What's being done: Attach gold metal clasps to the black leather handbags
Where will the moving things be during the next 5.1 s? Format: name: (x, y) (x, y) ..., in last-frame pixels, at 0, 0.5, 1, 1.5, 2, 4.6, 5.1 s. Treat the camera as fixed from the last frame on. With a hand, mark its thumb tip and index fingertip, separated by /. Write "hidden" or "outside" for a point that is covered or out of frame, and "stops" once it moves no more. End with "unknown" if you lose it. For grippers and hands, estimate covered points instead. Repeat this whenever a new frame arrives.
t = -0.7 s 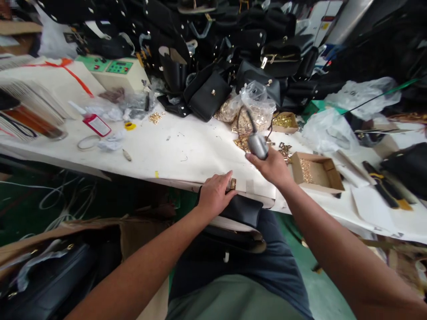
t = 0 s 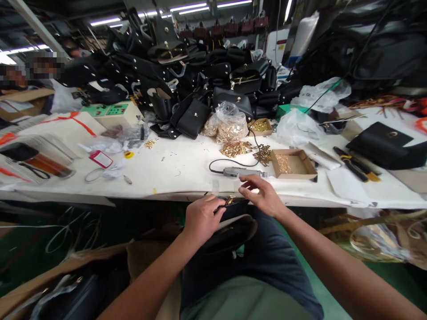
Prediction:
black leather handbag with gold clasp: (230, 229) (239, 260) (254, 283) (292, 306) (340, 280) hidden hidden
black leather handbag with wrapped handle: (191, 117) (191, 117) (191, 117) (191, 117) (191, 117) (183, 109) (189, 172)
left hand: (222, 209)/(226, 206) (229, 234)/(234, 236) (235, 252)/(244, 256) (262, 246)/(267, 257) (302, 238)/(299, 239) unknown
right hand: (240, 192)/(238, 181) (251, 252)/(249, 243) (262, 290)/(262, 293) (299, 305)/(289, 295) (325, 251)/(351, 224) (183, 113)/(184, 111) (202, 184)/(201, 171)

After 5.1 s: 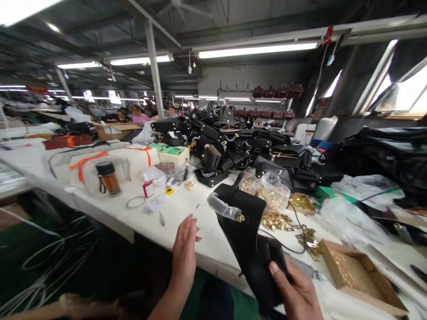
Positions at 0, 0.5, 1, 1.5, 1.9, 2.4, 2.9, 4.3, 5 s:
black leather handbag with wrapped handle: (250, 242) outside hidden outside outside outside outside outside outside
gold metal clasp: hidden hidden hidden hidden hidden hidden hidden (279, 240) (279, 309)
left hand: (192, 223)/(193, 216) (225, 277)/(222, 256) outside outside outside outside outside outside outside
right hand: (270, 266)/(263, 245) outside outside outside/(262, 315) outside outside (340, 289)/(336, 287) (280, 245)/(275, 231) (283, 313)/(277, 303)

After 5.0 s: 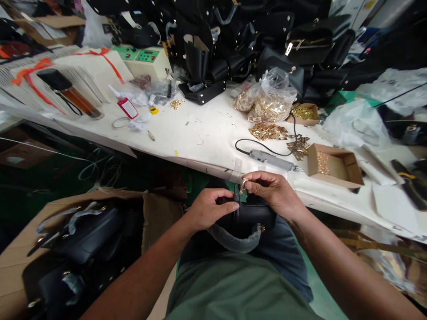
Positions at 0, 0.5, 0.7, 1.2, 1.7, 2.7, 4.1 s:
black leather handbag with wrapped handle: (244, 222) (242, 224) (242, 224) (243, 224) (241, 228) (241, 236) (238, 236)
gold metal clasp: (243, 185) (238, 193) (240, 189) (240, 192) (244, 196) (260, 214) (261, 222)
left hand: (238, 206)/(238, 203) (238, 210)/(237, 206) (238, 211)/(237, 206) (240, 210)/(239, 205) (242, 205)/(244, 208) (255, 218)/(259, 219) (258, 228)/(263, 227)
right hand: (245, 186)/(243, 182) (239, 192)/(235, 189) (242, 188)/(239, 184) (242, 192)/(239, 188) (248, 198)/(242, 188) (259, 223)/(259, 216) (264, 234)/(274, 235)

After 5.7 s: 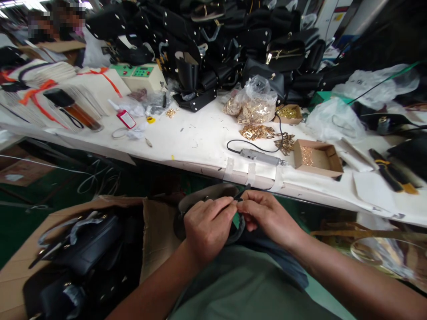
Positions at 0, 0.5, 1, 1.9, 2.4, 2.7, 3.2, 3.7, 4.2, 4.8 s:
black leather handbag with wrapped handle: (210, 213) (203, 263) (217, 241) (235, 198) (237, 195) (237, 195) (242, 196) (244, 195) (244, 198) (247, 194)
gold metal clasp: (238, 201) (204, 187) (223, 168) (234, 161) (235, 161) (237, 160) (237, 162) (238, 162) stops
left hand: (231, 209)/(238, 210) (200, 205)/(207, 181) (223, 175)/(223, 175) (234, 167)/(235, 169) (236, 168)/(239, 165) (235, 170)/(238, 164) (239, 172)/(242, 164) (240, 172)/(243, 164) (239, 172)/(245, 167) (237, 172)/(244, 168)
right hand: (235, 205)/(245, 216) (214, 191)/(222, 199) (227, 174)/(230, 178) (238, 158)/(234, 157) (236, 157)/(237, 164) (239, 156)/(238, 162) (239, 160)/(240, 165) (241, 167)/(241, 165) (242, 172)/(241, 167) (239, 171)/(241, 169)

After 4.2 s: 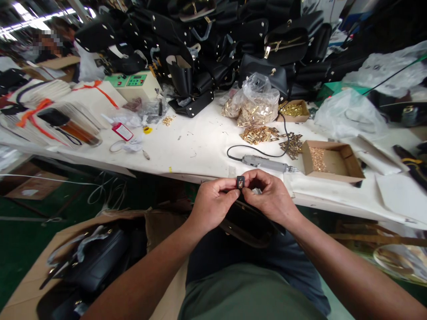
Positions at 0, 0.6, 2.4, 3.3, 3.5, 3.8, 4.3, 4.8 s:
black leather handbag with wrapped handle: (248, 224) (251, 220) (243, 236) (252, 231) (251, 232) (252, 235) (251, 240) (252, 241)
gold metal clasp: (240, 182) (240, 183) (244, 187) (244, 189) (243, 190) (245, 190) (248, 193) (245, 195)
left hand: (240, 192)/(247, 184) (238, 191)/(246, 185) (243, 198)/(249, 190) (241, 198)/(252, 190) (240, 198)/(249, 191) (241, 199)/(250, 196) (246, 202)/(248, 198) (243, 201)/(246, 203)
right hand: (244, 190)/(242, 186) (240, 192)/(242, 188) (242, 196)/(244, 191) (247, 200)/(240, 188) (248, 197)/(242, 190) (250, 191)/(249, 193) (251, 198)/(252, 202) (248, 202)/(247, 207)

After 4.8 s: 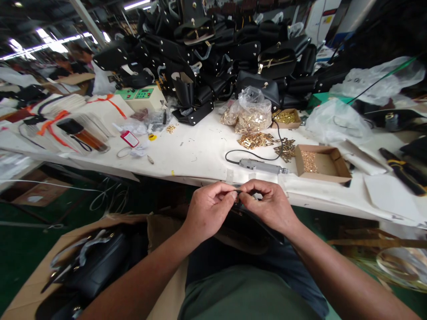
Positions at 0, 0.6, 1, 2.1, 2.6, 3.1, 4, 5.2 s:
black leather handbag with wrapped handle: (244, 229) (246, 231) (245, 230) (235, 271) (234, 207) (235, 205) (238, 209) (244, 211)
gold metal clasp: (238, 190) (238, 196) (235, 194) (223, 222) (239, 177) (241, 177) (241, 183) (242, 173)
left hand: (236, 195)/(239, 197) (236, 201)/(240, 197) (234, 197)/(235, 198) (216, 227)/(221, 228) (238, 179)/(239, 179) (240, 178)/(240, 179) (232, 193)/(232, 198) (239, 185)/(235, 181)
right hand: (241, 196)/(240, 200) (240, 195)/(237, 199) (237, 194)/(234, 199) (230, 224)/(227, 232) (241, 179)/(241, 181) (243, 178)/(244, 181) (242, 181)/(244, 185) (244, 173)/(244, 177)

